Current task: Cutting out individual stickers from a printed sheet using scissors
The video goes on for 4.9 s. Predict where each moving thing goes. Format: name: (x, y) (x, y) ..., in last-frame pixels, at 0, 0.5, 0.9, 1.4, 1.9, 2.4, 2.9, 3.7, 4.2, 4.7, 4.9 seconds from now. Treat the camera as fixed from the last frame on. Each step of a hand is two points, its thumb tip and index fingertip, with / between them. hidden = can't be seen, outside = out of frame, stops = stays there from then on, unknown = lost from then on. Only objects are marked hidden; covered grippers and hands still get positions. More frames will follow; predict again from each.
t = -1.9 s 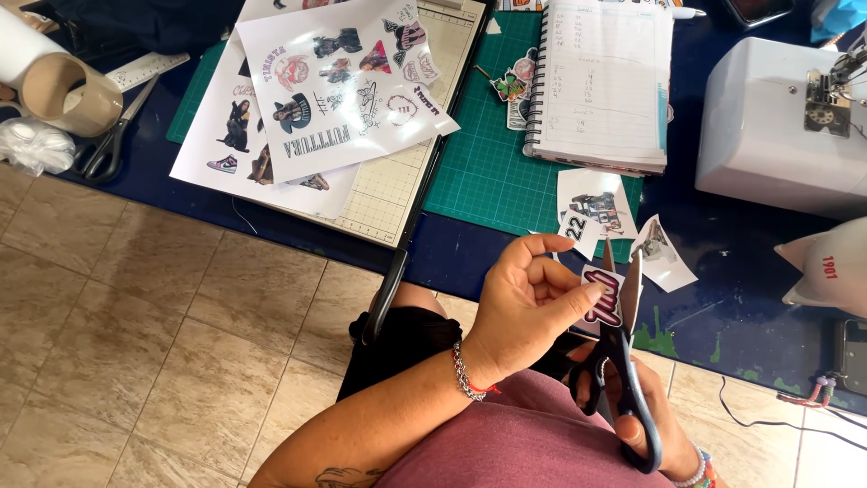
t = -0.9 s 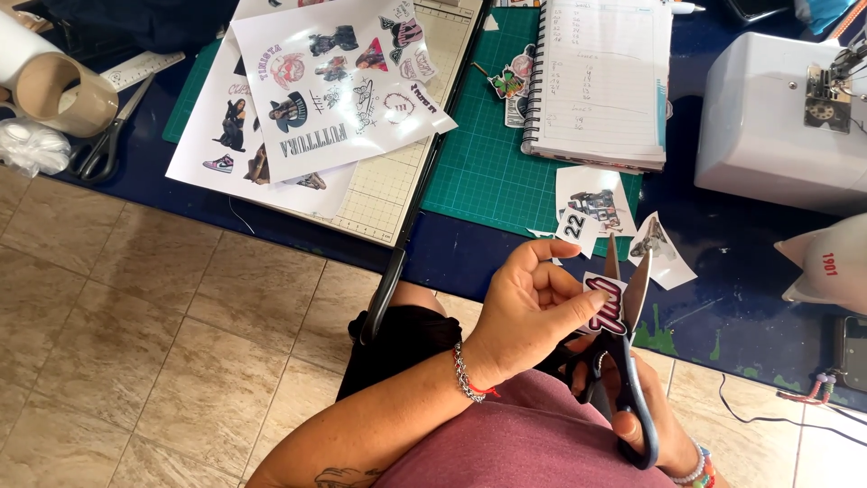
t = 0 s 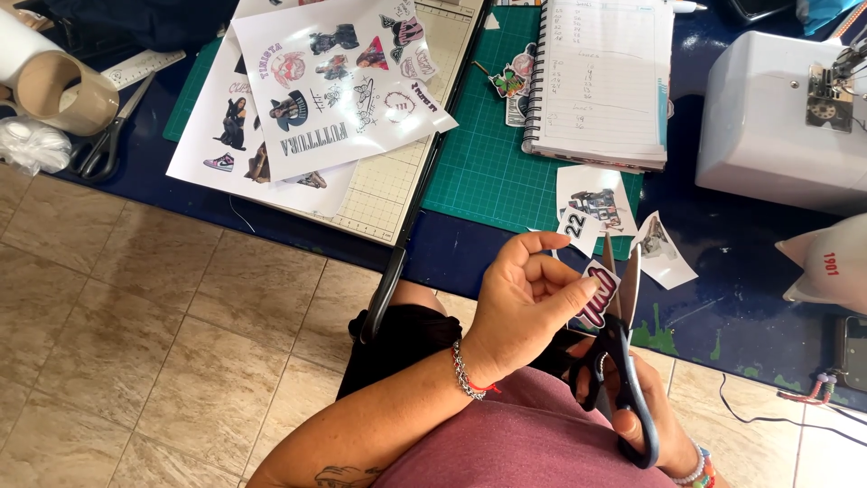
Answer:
pink lettering sticker: (597, 294) (587, 289) (581, 288) (578, 286) (577, 282) (572, 273) (566, 266) (581, 284) (575, 279) (576, 277) (585, 283)
left hand: (591, 285)/(569, 247) (582, 276)/(559, 238) (579, 272)/(555, 237) (575, 271)/(550, 236) (575, 270)/(553, 238) (582, 276)/(559, 241) (575, 266)/(550, 233) (586, 285)/(565, 246) (582, 282)/(560, 242) (582, 279)/(561, 241) (589, 286)/(569, 249)
right hand: (624, 418)/(573, 350) (617, 419)/(573, 356) (613, 419)/(572, 363) (607, 415)/(572, 365) (606, 411)/(572, 363) (606, 409)/(574, 364) (606, 410)/(572, 364) (614, 406)/(566, 343) stops

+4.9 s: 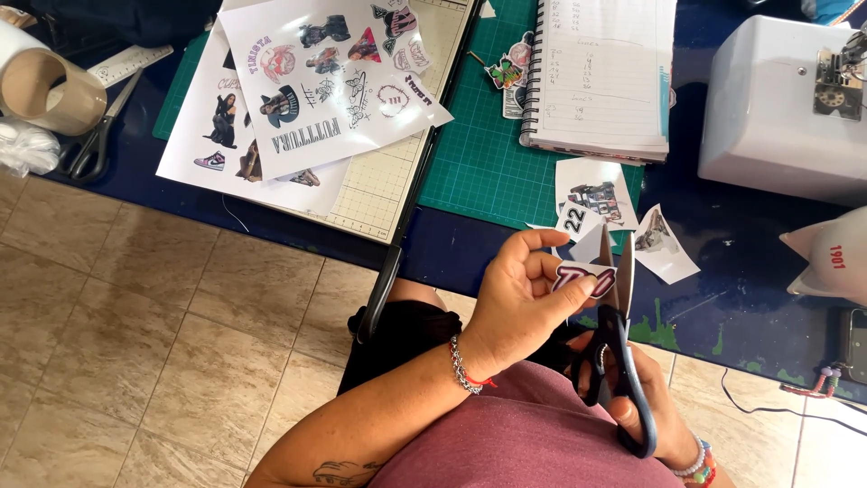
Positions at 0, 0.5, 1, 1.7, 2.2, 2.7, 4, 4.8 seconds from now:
pink lettering sticker: (585, 281) (590, 283) (589, 280) (589, 279) (597, 284) (588, 274) (587, 280) (583, 262)
left hand: (589, 285)/(569, 246) (594, 288)/(574, 251) (596, 287)/(575, 252) (602, 286)/(588, 262) (609, 294)/(595, 270) (596, 284)/(581, 261) (595, 292)/(579, 267) (584, 272)/(567, 248)

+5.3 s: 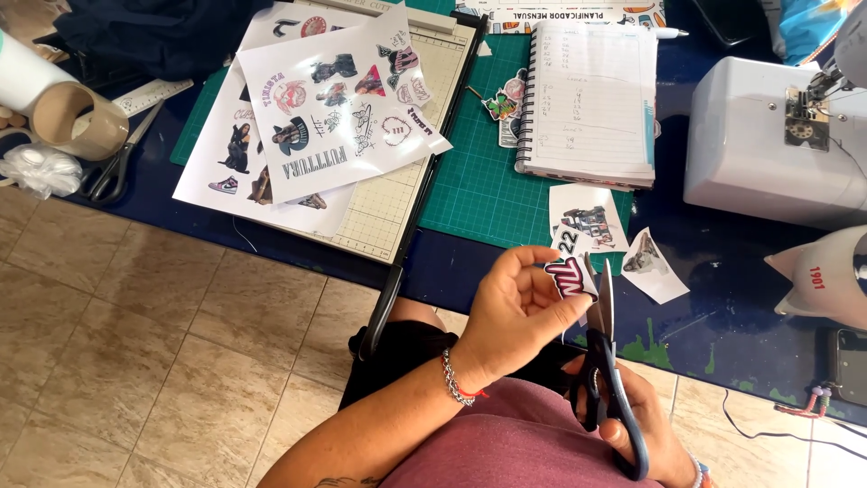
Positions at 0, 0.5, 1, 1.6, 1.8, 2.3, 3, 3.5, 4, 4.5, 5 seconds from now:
pink lettering sticker: (570, 278) (578, 276) (586, 271) (587, 272) (595, 283) (597, 286) (596, 286) (597, 290) (597, 289) (594, 289) (589, 290)
left hand: (581, 301)/(559, 260) (577, 296)/(555, 260) (570, 287)/(548, 253) (569, 281)/(546, 248) (576, 288)/(553, 253) (582, 295)/(556, 257) (584, 297)/(566, 265) (588, 304)/(568, 269) (594, 308)/(572, 274) (586, 304)/(566, 270) (586, 285)/(562, 251)

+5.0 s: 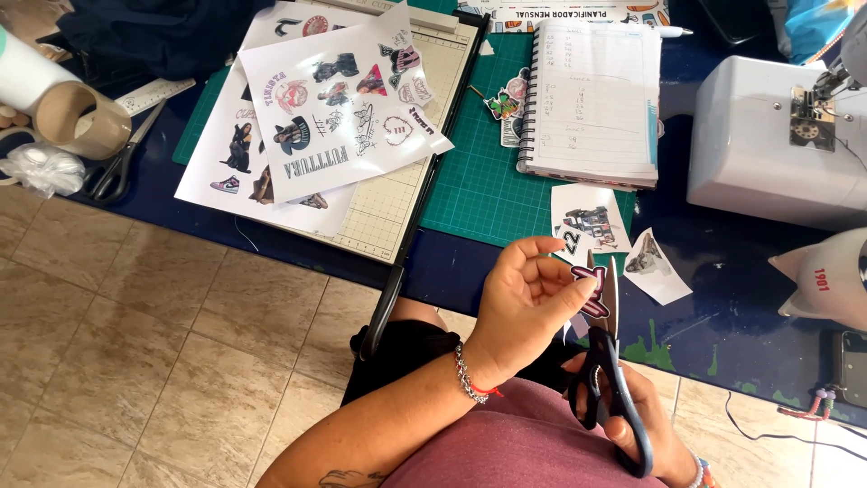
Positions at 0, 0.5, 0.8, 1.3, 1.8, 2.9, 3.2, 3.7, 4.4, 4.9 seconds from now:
dark blue-handled scissors: (603, 347) (605, 346) (604, 345) (598, 348) (597, 349) (603, 348) (604, 346) (602, 345) (605, 325) (681, 280)
pink lettering sticker: (591, 291) (593, 293) (592, 294) (581, 293) (578, 295) (587, 312) (593, 312) (581, 306) (565, 259) (517, 87)
left hand: (588, 287)/(564, 252) (583, 293)/(564, 259) (582, 293)/(561, 259) (573, 287)/(551, 254) (571, 285)/(549, 253) (581, 299)/(560, 260) (583, 299)/(563, 262) (578, 294)/(559, 257) (561, 247)/(555, 227) (511, 78)/(508, 58)
right hand: (614, 424)/(566, 368) (614, 420)/(568, 367) (613, 421)/(570, 368) (607, 422)/(568, 375) (604, 422)/(567, 376) (608, 415)/(566, 360) (608, 413)/(569, 360) (608, 412)/(569, 363) (622, 381)/(571, 349) (686, 338)/(628, 301)

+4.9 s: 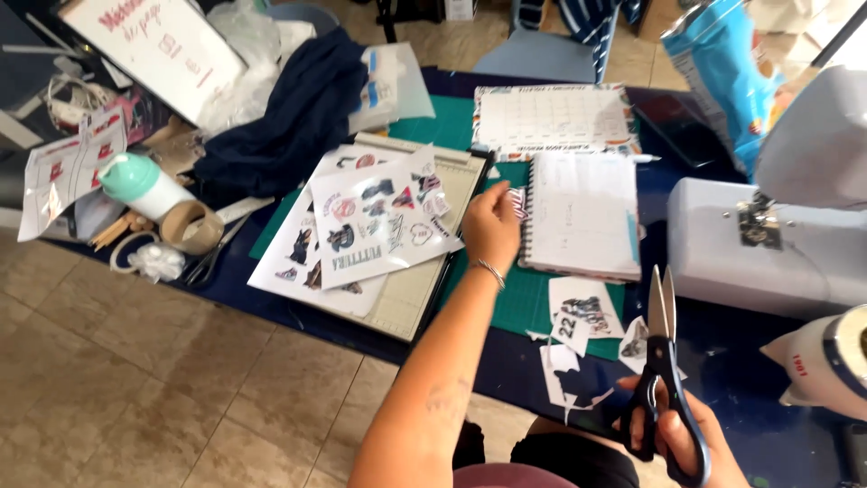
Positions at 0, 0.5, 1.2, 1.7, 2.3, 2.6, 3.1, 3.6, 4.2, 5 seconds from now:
dark blue-handled scissors: (661, 363) (687, 376) (681, 329) (663, 302) (643, 272) (645, 272) (644, 275) (639, 272) stops
number 22 sticker: (569, 328) (573, 325) (577, 264) (604, 173) (612, 195) (611, 197) (610, 195) (608, 196) (607, 196) (604, 205)
left hand: (508, 198)/(506, 184) (587, 348)/(583, 316) (588, 268)/(580, 256) (597, 179)/(581, 161) (606, 202)/(598, 177) (607, 203)/(599, 177) (605, 202)/(599, 174) (602, 201)/(595, 175) (600, 202)/(594, 173) (608, 203)/(601, 179)
right hand: (667, 416)/(622, 384) (681, 434)/(636, 391) (635, 384)/(642, 336) unknown

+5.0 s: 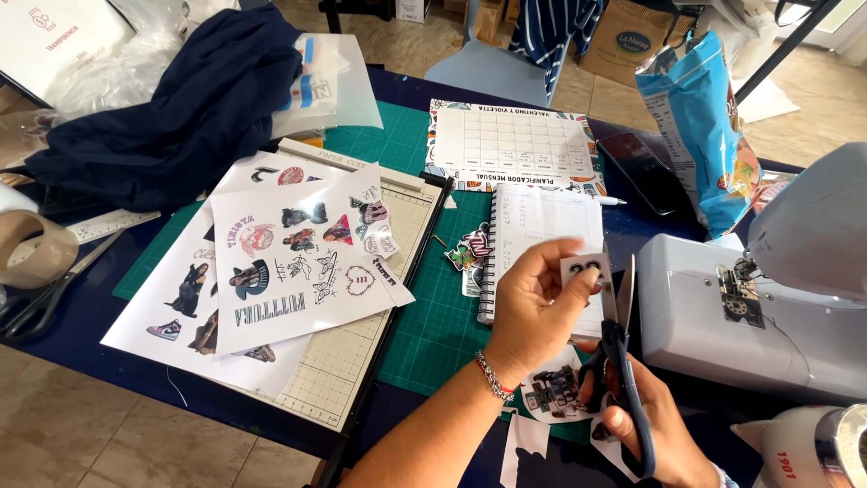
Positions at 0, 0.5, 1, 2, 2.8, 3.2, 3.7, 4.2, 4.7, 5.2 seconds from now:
number 22 sticker: (585, 275) (593, 283) (598, 286) (595, 280) (587, 272) (598, 283) (601, 284) (610, 285) (605, 282) (594, 276)
left hand: (592, 276)/(584, 244) (601, 285)/(593, 268) (606, 287)/(595, 277) (601, 283)/(594, 267) (587, 271)/(573, 250) (600, 280)/(588, 263) (604, 284)/(591, 268) (609, 289)/(595, 272) (601, 283)/(586, 266) (590, 275)/(573, 253)

